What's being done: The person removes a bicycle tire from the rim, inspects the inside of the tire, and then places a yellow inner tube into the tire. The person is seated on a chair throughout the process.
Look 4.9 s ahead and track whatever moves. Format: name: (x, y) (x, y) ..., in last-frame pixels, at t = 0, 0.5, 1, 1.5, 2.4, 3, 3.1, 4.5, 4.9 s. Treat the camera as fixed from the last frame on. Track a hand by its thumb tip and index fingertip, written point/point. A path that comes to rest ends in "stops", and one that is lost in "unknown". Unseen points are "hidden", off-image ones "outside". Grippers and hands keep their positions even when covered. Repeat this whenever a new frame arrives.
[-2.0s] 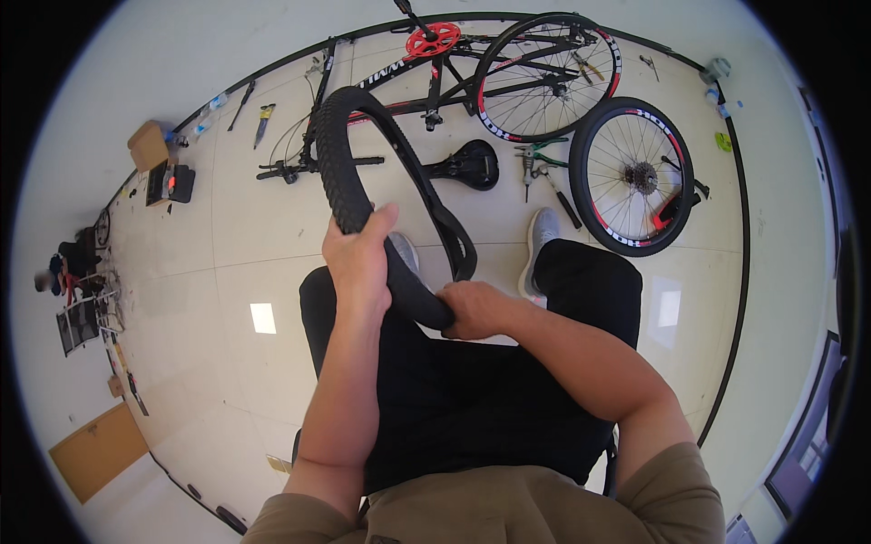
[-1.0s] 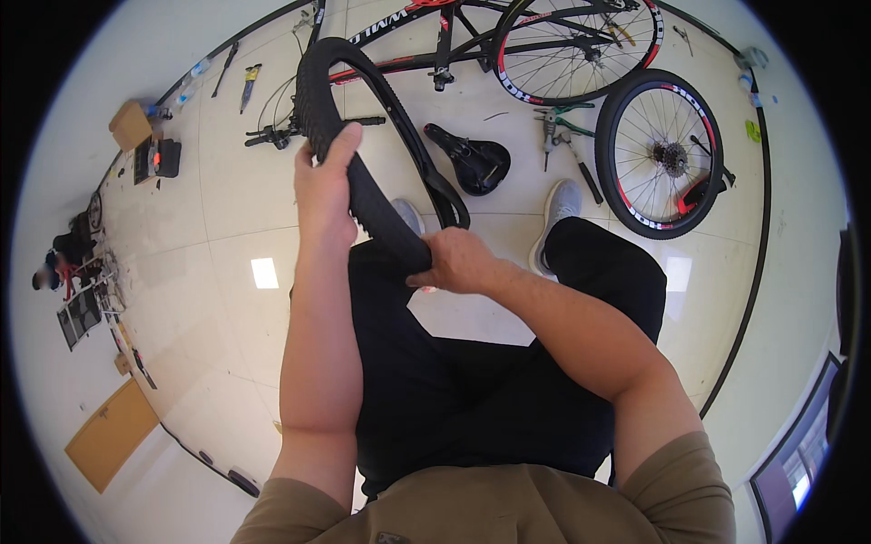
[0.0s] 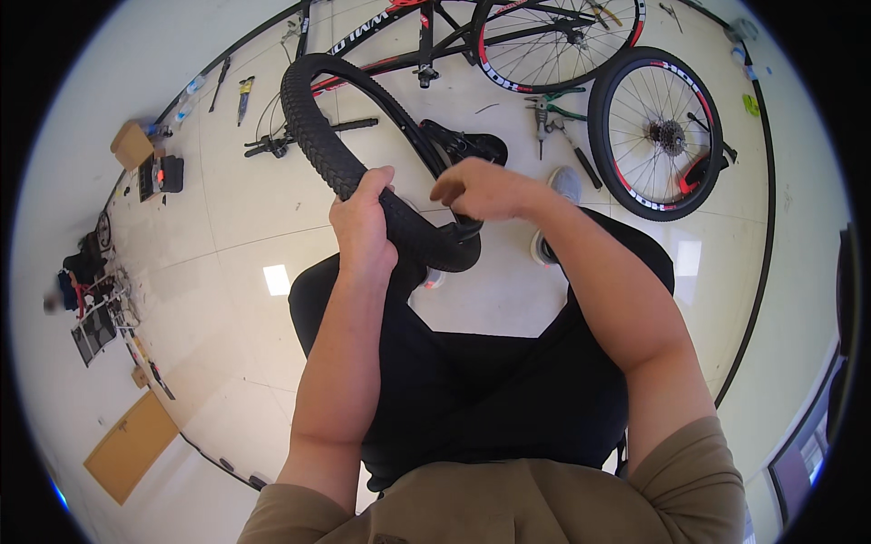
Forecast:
black knobby bicycle tire: (378, 163) (374, 161) (371, 163) (371, 161) (370, 161) (359, 155) (357, 156) (377, 174) (379, 173)
left hand: (385, 168)/(381, 175) (372, 158)/(371, 165) (362, 156)/(360, 162) (364, 152)/(362, 158) (347, 145)/(346, 152) (362, 151)/(363, 159) (386, 166)/(376, 172) (373, 190)/(375, 186) (366, 188)/(366, 185)
right hand: (457, 208)/(437, 200) (445, 223)/(431, 219) (447, 229)/(431, 223) (439, 260)/(445, 234) (448, 179)/(441, 164) (400, 240)/(413, 206) (398, 241)/(413, 209) (465, 249)/(443, 253) (448, 247)/(428, 240)

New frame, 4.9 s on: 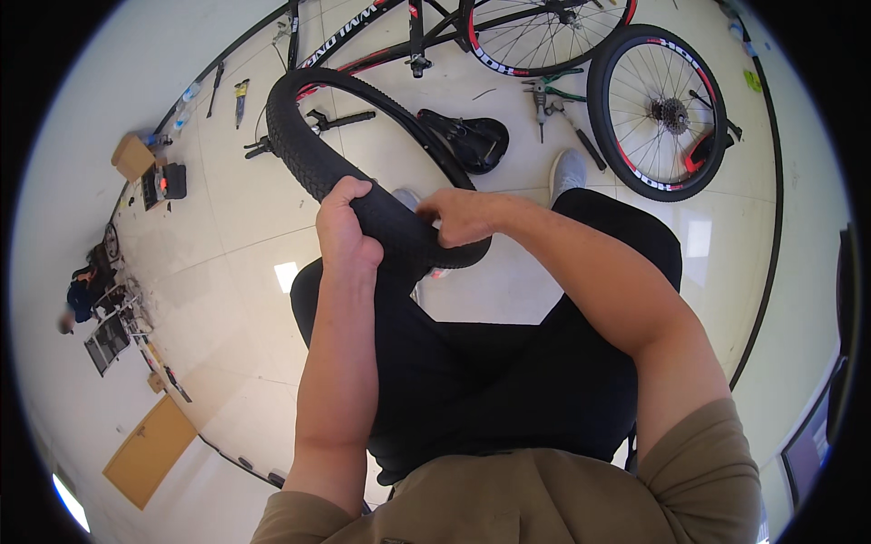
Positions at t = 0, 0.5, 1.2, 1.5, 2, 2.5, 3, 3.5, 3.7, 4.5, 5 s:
left hand: (362, 182)/(363, 179) (369, 178)/(369, 175) (354, 145)/(357, 150) (381, 165)/(387, 172) (365, 191)/(373, 195) (350, 172)/(358, 175) (367, 170)/(368, 173) (338, 142)/(362, 154) (329, 143)/(353, 156) (324, 140)/(353, 140) (321, 174)/(352, 164)
right hand: (449, 236)/(430, 230) (425, 264)/(437, 237) (431, 259)/(426, 236) (419, 245)/(419, 224) (433, 244)/(412, 233) (441, 245)/(422, 240) (452, 262)/(429, 254) (420, 262)/(412, 226) (417, 262)/(414, 230) (419, 256)/(419, 239) (390, 231)/(413, 208)

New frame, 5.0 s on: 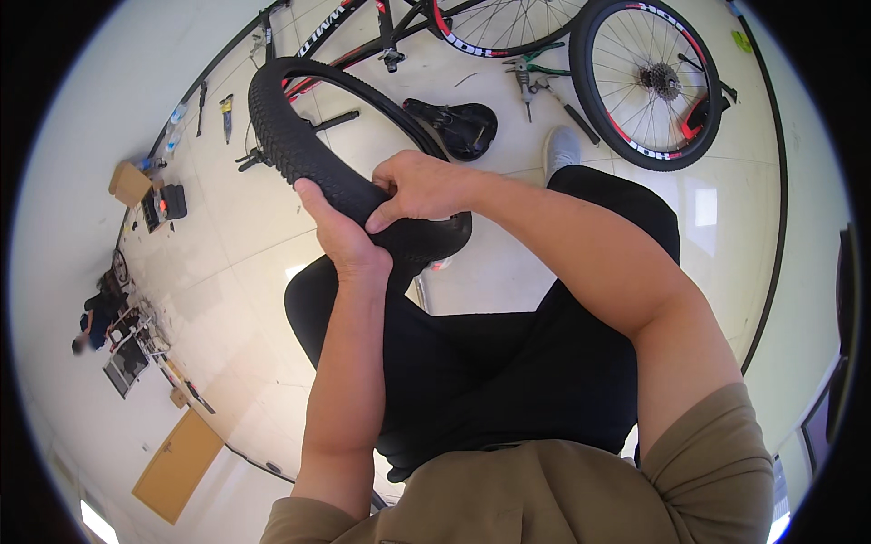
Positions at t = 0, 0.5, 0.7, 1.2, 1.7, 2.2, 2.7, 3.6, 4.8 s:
left hand: (299, 184)/(333, 169) (272, 181)/(303, 167) (272, 176)/(304, 161) (274, 171)/(306, 161) (286, 192)/(320, 172) (281, 188)/(317, 174) (279, 184)/(311, 175) (276, 181)/(306, 169) (316, 165)/(351, 147)
right hand: (375, 232)/(397, 206) (419, 248)/(403, 217) (404, 249)/(388, 216) (393, 242)/(389, 214) (386, 238)/(383, 209) (407, 244)/(395, 213) (431, 253)/(418, 230) (447, 254)/(438, 241) (463, 215)/(439, 198)

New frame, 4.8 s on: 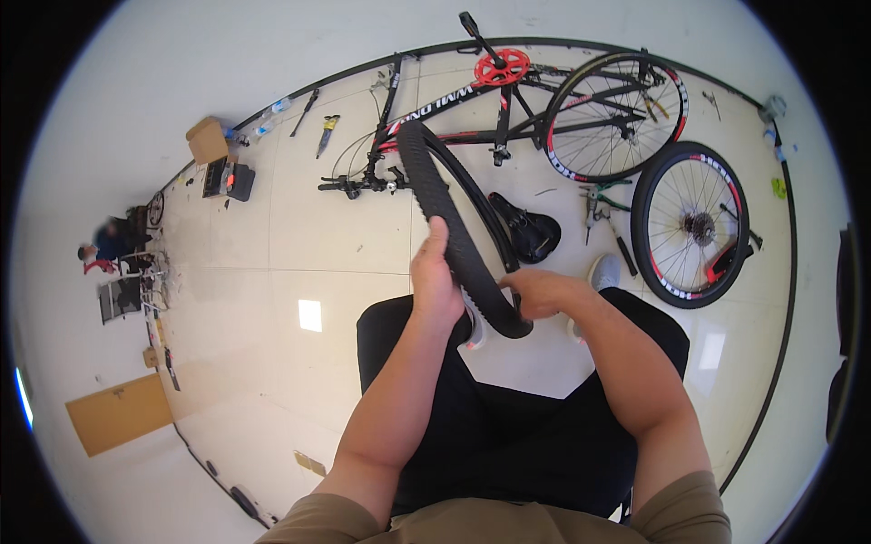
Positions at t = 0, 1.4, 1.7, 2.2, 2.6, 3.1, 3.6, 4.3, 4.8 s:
black knobby bicycle tire: (463, 228) (511, 263) (510, 265) (518, 263) (524, 256) (515, 252) (511, 237) (517, 292) (500, 330)
left hand: (432, 218)/(459, 216) (530, 273)/(537, 277) (528, 277)/(527, 279) (549, 275)/(540, 272) (551, 285)/(528, 271) (554, 284)/(539, 268) (539, 288)/(534, 282) (519, 384)/(531, 368) (494, 377)/(492, 354)
right hand: (520, 305)/(503, 285) (546, 314)/(544, 303) (544, 312)/(544, 302) (558, 306)/(554, 300) (564, 292)/(557, 291) (550, 303)/(560, 281) (524, 287)/(544, 263) (522, 365)/(544, 334) (499, 387)/(512, 363)

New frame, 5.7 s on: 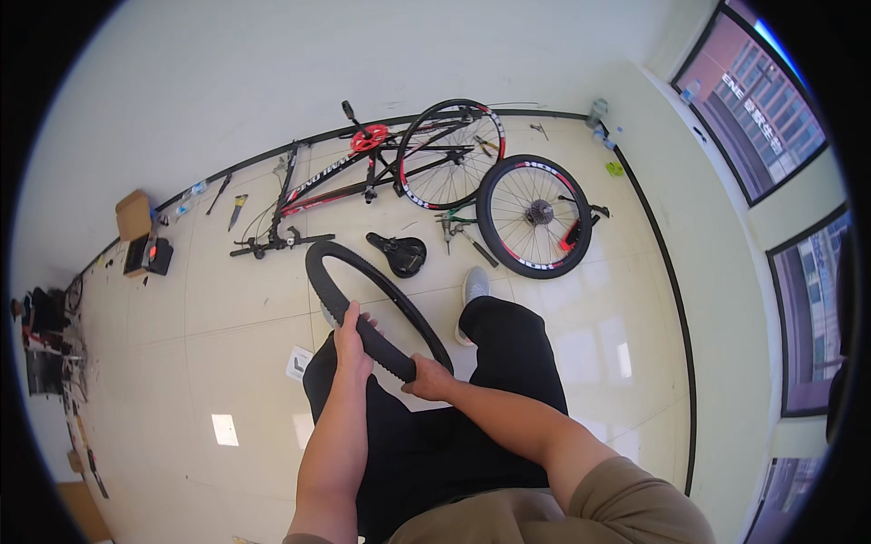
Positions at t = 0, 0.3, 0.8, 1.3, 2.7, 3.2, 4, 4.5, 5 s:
black knobby bicycle tire: (377, 313) (377, 306) (374, 259) (359, 236) (373, 271) (370, 270) (378, 277) (376, 289) (376, 291)
spoked wheel rim with yellow rim tape: (450, 154) (450, 154) (450, 154) (450, 153) (435, 244) (437, 239) (416, 256) (415, 260) (418, 232)
left hand: (355, 303)/(359, 309) (362, 285)/(364, 293) (375, 237)/(377, 244) (372, 219)/(377, 233) (339, 243)/(361, 246) (333, 240)/(352, 245) (316, 251)/(353, 253) (362, 264)/(363, 269) (388, 264)/(370, 278)
right hand: (405, 389)/(412, 368) (428, 379)/(416, 350) (427, 196)/(426, 197) (403, 144)/(413, 148) (440, 233)/(448, 241) (436, 233)/(444, 237) (410, 269)/(417, 265) (406, 282)/(406, 277) (445, 247)/(429, 245)

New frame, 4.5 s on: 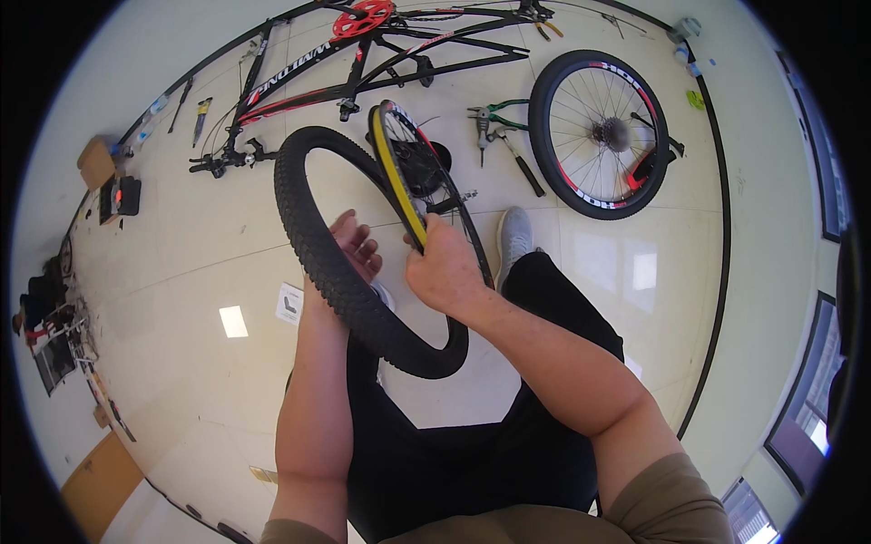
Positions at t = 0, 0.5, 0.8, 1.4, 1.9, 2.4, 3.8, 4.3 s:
spoked wheel rim with yellow rim tape: (433, 204) (421, 174) (393, 185) (381, 185) (380, 183) (386, 181) (384, 176) (377, 179)
left hand: (346, 217)/(352, 215) (389, 218)/(364, 220) (384, 214)/(378, 205) (356, 200)/(369, 210) (351, 198)/(368, 202) (360, 200)/(367, 201) (352, 201)/(359, 204) (351, 196)/(360, 208)
right hand: (417, 248)/(417, 237) (491, 233)/(461, 219) (482, 283)/(464, 278) (468, 291)/(455, 284) (470, 295)/(454, 288) (471, 294)/(457, 286) (470, 297)/(460, 291) (468, 299)/(457, 294)

